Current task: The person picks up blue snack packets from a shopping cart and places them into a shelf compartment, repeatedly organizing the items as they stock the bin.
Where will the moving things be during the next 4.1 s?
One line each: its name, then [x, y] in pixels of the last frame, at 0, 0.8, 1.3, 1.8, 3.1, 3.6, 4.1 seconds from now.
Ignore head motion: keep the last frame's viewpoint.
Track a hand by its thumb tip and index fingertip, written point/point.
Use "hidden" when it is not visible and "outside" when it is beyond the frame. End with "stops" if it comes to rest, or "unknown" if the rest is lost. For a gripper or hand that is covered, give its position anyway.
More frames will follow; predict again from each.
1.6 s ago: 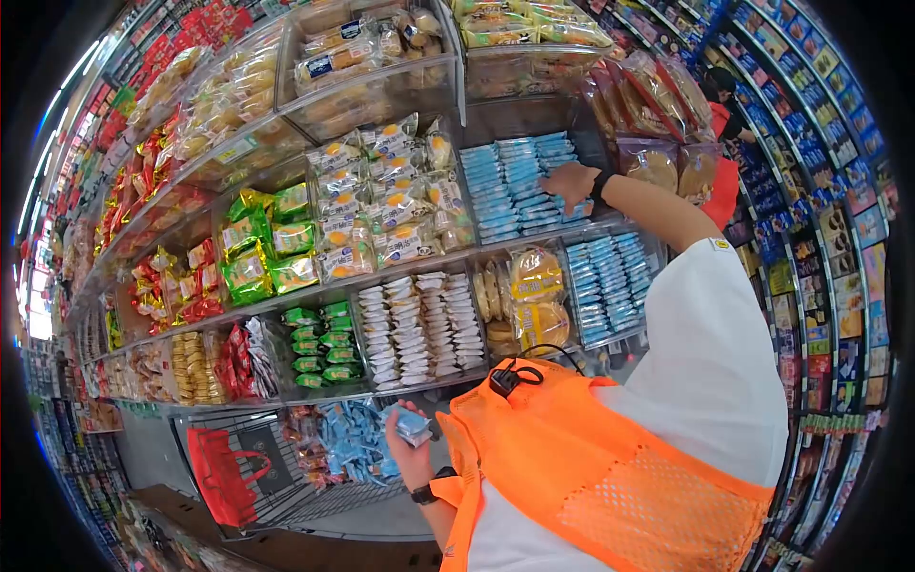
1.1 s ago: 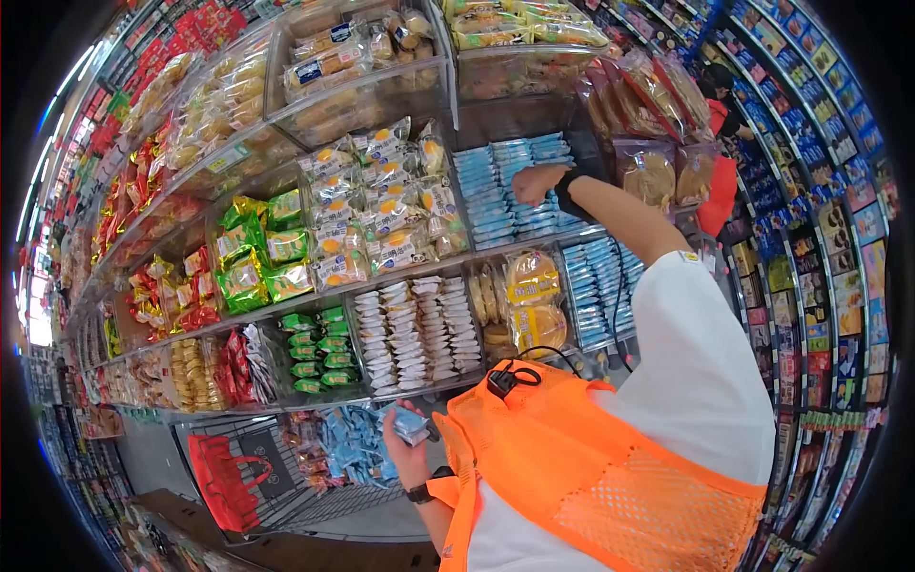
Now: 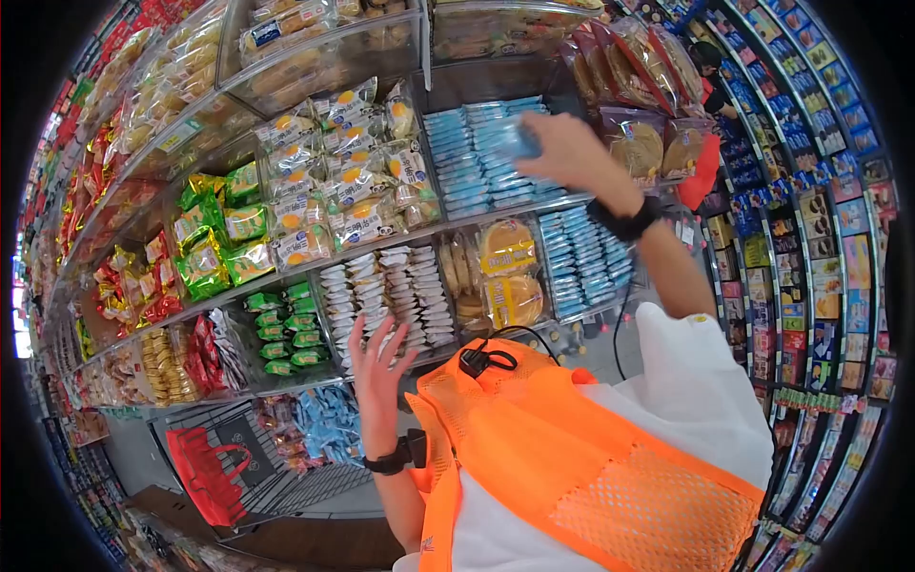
small stack of blue snack packets: [518, 140] [540, 170] hidden hidden hidden hidden hidden
left hand: [371, 350]/[364, 317] [359, 374]/[360, 361] [356, 378]/[359, 366] [357, 374]/[360, 363] [361, 426]/[364, 416] [344, 461]/[346, 454] [352, 442]/[342, 445]
right hand: [518, 177]/[517, 144] [556, 185]/[542, 171] [551, 179]/[551, 173] [555, 177]/[554, 172] [526, 106]/[527, 104] [511, 134]/[496, 107] [527, 208]/[511, 184]

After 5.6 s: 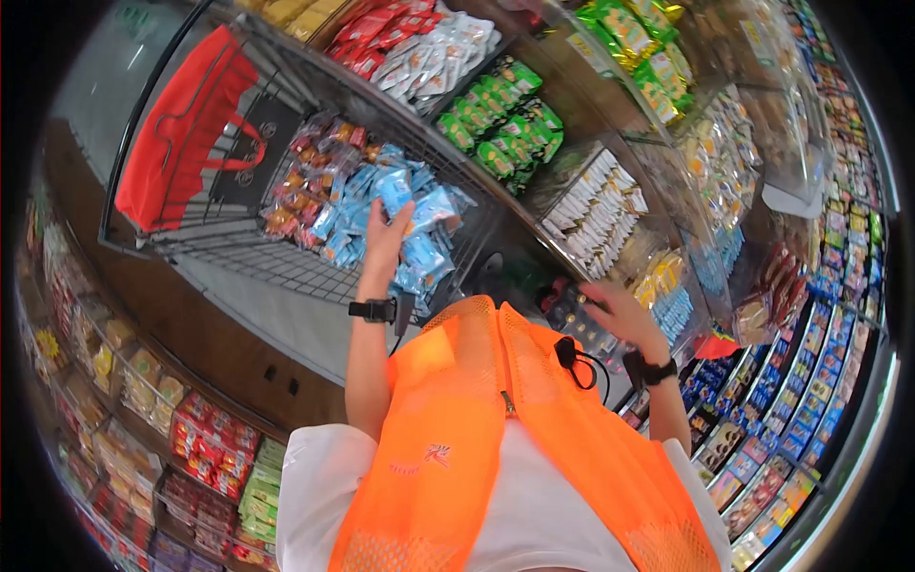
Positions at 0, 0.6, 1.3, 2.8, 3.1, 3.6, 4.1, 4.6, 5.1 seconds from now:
bunch of blue snack packets: [395, 193] [613, 237] [752, 277] [765, 299] [758, 294] [768, 315] [741, 207] [737, 193] [733, 190]
left hand: [412, 206]/[397, 198] [546, 198]/[541, 192] [696, 224]/[689, 210] [722, 304]/[724, 241] [701, 288]/[705, 249] [678, 289]/[690, 247] [681, 268]/[667, 242] [671, 273]/[665, 258] [654, 251]/[645, 239]
right hand: [589, 309]/[586, 287] [608, 228]/[603, 203] [709, 274]/[709, 246] [732, 285]/[739, 268] [728, 283]/[737, 260] [741, 314]/[750, 281] [744, 222]/[755, 209] [738, 206]/[753, 200] [737, 204]/[747, 200]

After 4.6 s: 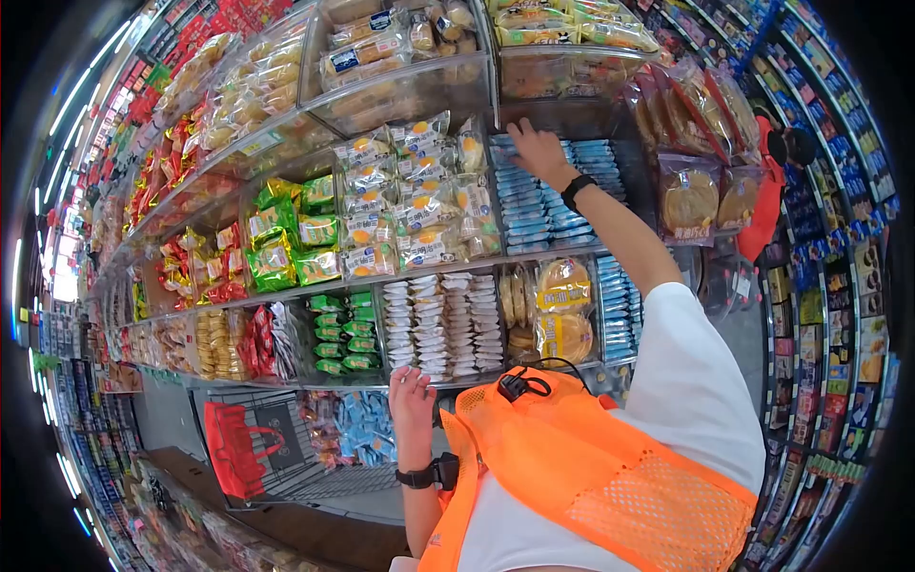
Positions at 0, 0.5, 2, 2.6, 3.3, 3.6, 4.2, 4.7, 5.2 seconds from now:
bunch of blue snack packets: hidden hidden hidden hidden [390, 425] [342, 436] [318, 407] [373, 385] [399, 378]
left hand: [410, 380]/[404, 369] [383, 379]/[378, 374] [404, 440]/[393, 435] [395, 432]/[393, 437] [396, 425]/[394, 431] [350, 443]/[347, 436] [327, 423]/[326, 408] [395, 405]/[369, 371] [424, 397]/[399, 367]
right hand: [517, 157]/[514, 131] [520, 153]/[522, 132] [574, 308]/[573, 292] [378, 354]/[372, 346] [401, 379]/[395, 375] [366, 396]/[356, 389] [325, 415]/[309, 384] [378, 383]/[377, 331] [399, 418]/[386, 344]

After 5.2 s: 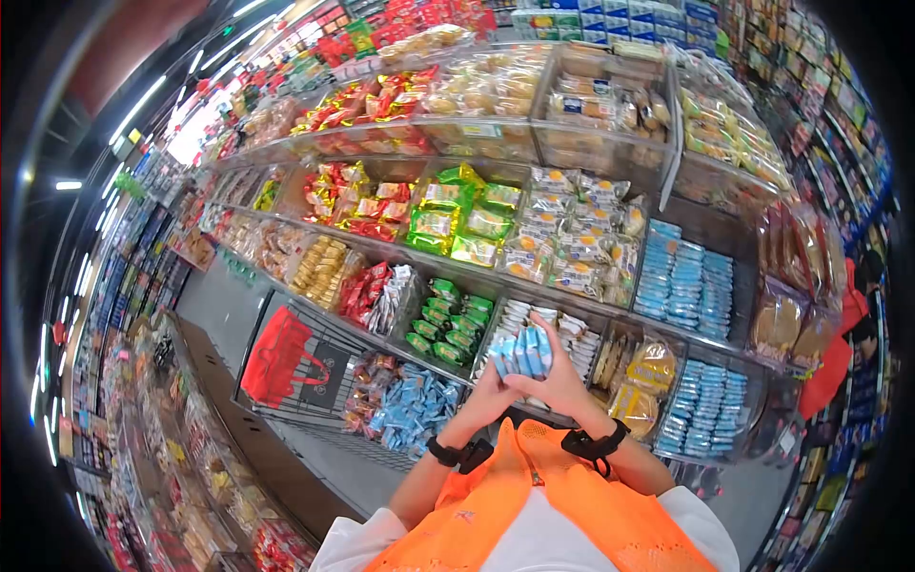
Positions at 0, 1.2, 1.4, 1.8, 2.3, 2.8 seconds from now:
bunch of blue snack packets: [520, 353] [550, 314] [588, 296] [668, 258] [668, 259] hidden
left hand: [526, 382]/[517, 351] [572, 339]/[543, 305] [603, 353]/[576, 294] [582, 337]/[573, 298] [568, 344]/[566, 317] [521, 352]/[524, 336]
right hand: [510, 380]/[531, 319] [544, 342]/[580, 297] [582, 323]/[608, 282] [673, 277]/[675, 240] [669, 276]/[685, 245] [660, 276]/[677, 246]

